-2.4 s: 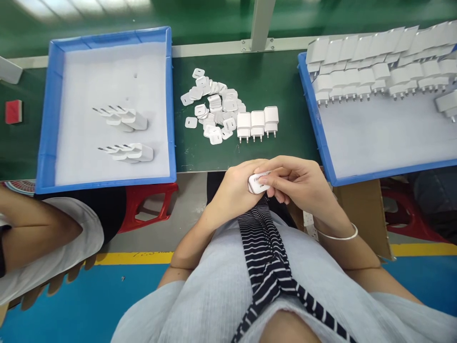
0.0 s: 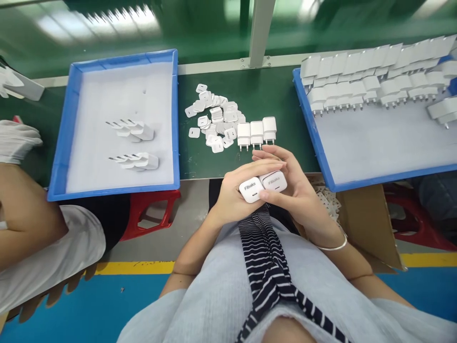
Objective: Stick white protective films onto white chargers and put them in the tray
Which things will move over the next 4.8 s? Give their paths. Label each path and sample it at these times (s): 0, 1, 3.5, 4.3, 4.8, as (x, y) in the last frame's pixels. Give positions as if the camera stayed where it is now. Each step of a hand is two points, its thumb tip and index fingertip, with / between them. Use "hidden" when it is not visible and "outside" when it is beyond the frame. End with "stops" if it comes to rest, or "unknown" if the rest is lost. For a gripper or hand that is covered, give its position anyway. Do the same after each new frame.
white charger: (251, 190) (99, 188) hidden hidden hidden
white charger: (274, 182) (184, 146) hidden hidden hidden
white charger: (439, 110) hidden (431, 95) (227, 168) (226, 172)
white charger: hidden hidden hidden (240, 153) (256, 157)
left hand: (282, 193)/(289, 172) (105, 178)/(104, 172) (237, 163)/(234, 150) (244, 168)/(233, 149) (248, 172)/(236, 155)
right hand: (258, 194)/(264, 152) (179, 159)/(178, 137) (440, 91)/(455, 86) (237, 179)/(244, 152) (267, 152)/(253, 159)

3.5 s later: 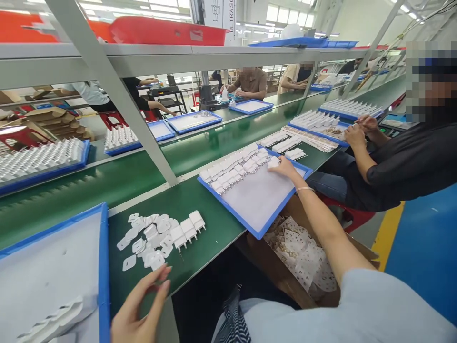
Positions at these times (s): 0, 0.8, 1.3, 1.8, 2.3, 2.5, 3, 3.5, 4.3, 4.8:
white charger: (273, 163) (166, 294) (166, 299) (156, 315) (125, 342) outside outside outside outside (137, 323)
white charger: hidden (181, 265) (198, 257) (182, 283) (155, 302) (149, 307) (149, 312) (153, 309) (139, 322) (169, 295)
small stack of white films: hidden hidden hidden hidden hidden hidden hidden (169, 247) (152, 274) (162, 276)
left hand: (180, 277)/(176, 265) (187, 279)/(176, 264) (193, 279)/(181, 267) (184, 290)/(178, 271) (164, 311)/(154, 291) (160, 314)/(150, 297) (160, 319)/(151, 302) (163, 316)/(154, 300) outside/(152, 296) (181, 311)/(173, 281)
right hand: (269, 165)/(272, 161) (186, 294)/(186, 261) (204, 248)/(198, 261) (190, 273)/(192, 277) (170, 253)/(168, 246) (171, 251)/(169, 243) (167, 252)/(168, 245) (171, 252)/(171, 245) (150, 279)/(157, 281) (166, 275)/(171, 281)

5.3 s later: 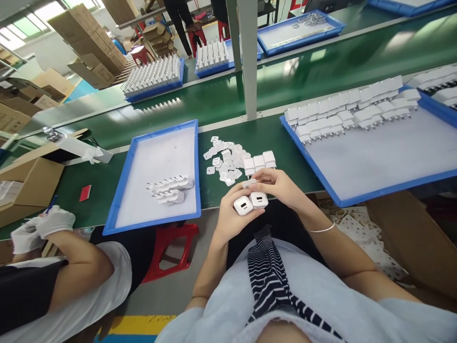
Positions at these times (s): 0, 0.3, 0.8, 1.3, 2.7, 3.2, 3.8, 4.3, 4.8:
white charger: (259, 200) (263, 201) (259, 195) (251, 188) (251, 192) (252, 192) (256, 198) (253, 195) hidden
small stack of white films: (249, 183) (252, 182) (252, 179) (241, 176) (240, 182) (242, 184) (248, 183) (245, 182) (250, 182)
white protective film: hidden hidden hidden (269, 180) (251, 190) (252, 191) (256, 197) (253, 195) hidden
white protective film: hidden hidden hidden hidden hidden hidden hidden (262, 175) (248, 202)
left hand: (267, 210)/(260, 194) (271, 212)/(264, 194) (268, 208)/(262, 189) (258, 195)/(249, 180) (251, 195)/(249, 183) (252, 196)/(252, 183) (264, 205)/(258, 189) (261, 205)/(253, 188) (265, 202)/(260, 189)
right hand: (248, 187)/(252, 185) (254, 183)/(257, 185) (256, 180)/(258, 179) (270, 181)/(274, 179) (250, 191)/(251, 180) (251, 189)/(254, 183) (250, 184)/(254, 180) (260, 174)/(261, 173) (243, 200)/(244, 198)

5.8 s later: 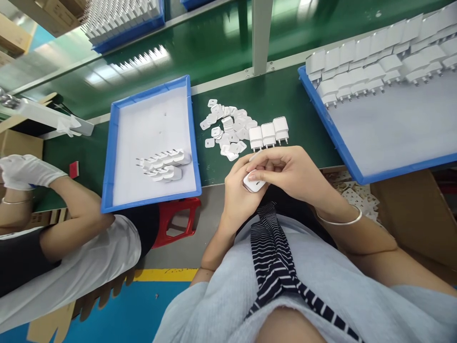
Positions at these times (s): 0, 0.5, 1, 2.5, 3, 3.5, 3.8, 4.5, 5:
white charger: (253, 182) (252, 183) (251, 184) hidden hidden (155, 137) stops
white charger: hidden hidden (267, 172) hidden hidden (169, 136) stops
pair of white chargers: hidden hidden hidden outside outside outside outside (346, 132) (250, 166)
left hand: (269, 177)/(269, 168) (268, 177)/(270, 167) (270, 177)/(269, 162) (181, 106)/(173, 102) (191, 86)/(183, 79) (178, 90)/(154, 99) (207, 130)/(194, 116) (315, 167)/(287, 127) (277, 171)/(260, 147)
right hand: (248, 176)/(248, 175) (252, 181)/(259, 159) (267, 180)/(260, 175) (307, 164)/(302, 162) (443, 66)/outside (456, 29)/outside (448, 38)/outside (310, 157)/(382, 124) (283, 173)/(287, 147)

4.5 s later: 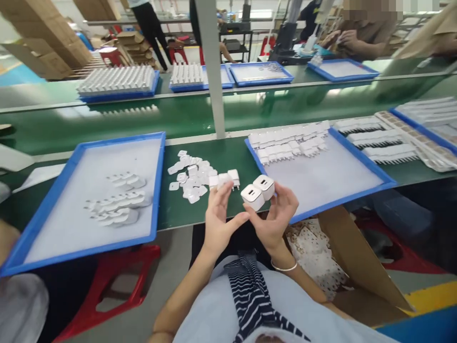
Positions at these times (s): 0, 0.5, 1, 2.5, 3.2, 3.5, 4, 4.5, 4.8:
pair of white chargers: (258, 191) (199, 214) (209, 228) (210, 226) (212, 225) (210, 222) (219, 230) (215, 224) (214, 223)
white protective film: hidden hidden hidden (221, 218) (221, 218) (220, 216) (231, 227) (227, 221) (224, 218)
left hand: (249, 215)/(232, 183) (224, 217)/(213, 197) (230, 236)/(223, 213) (221, 224)/(219, 210) (223, 224)/(221, 210) (229, 224)/(221, 208) (236, 236)/(235, 218) (236, 235)/(230, 212) (230, 225)/(226, 209)
right hand: (248, 206)/(280, 187) (228, 219)/(227, 200) (226, 203)/(227, 206) (220, 221)/(231, 210) (221, 221)/(232, 212) (221, 220)/(231, 214) (223, 204)/(223, 207) (225, 208)/(229, 202) (238, 196)/(243, 196)

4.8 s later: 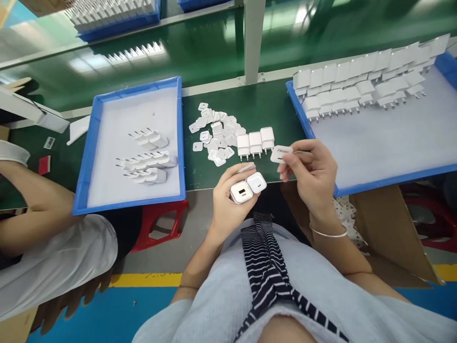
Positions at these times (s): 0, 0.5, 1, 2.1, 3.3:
white protective film: (281, 154) (246, 193) (248, 194) (250, 195) (240, 193)
right hand: (278, 158)/(284, 158) (249, 193)/(247, 186) (248, 193)/(248, 187) (248, 196)/(259, 182) (255, 190)/(271, 176)

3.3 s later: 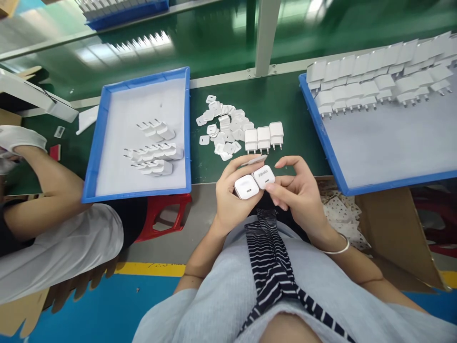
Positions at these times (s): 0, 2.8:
pair of white chargers: (255, 182) (133, 107)
left hand: (269, 184)/(268, 166) (143, 140)/(182, 135)

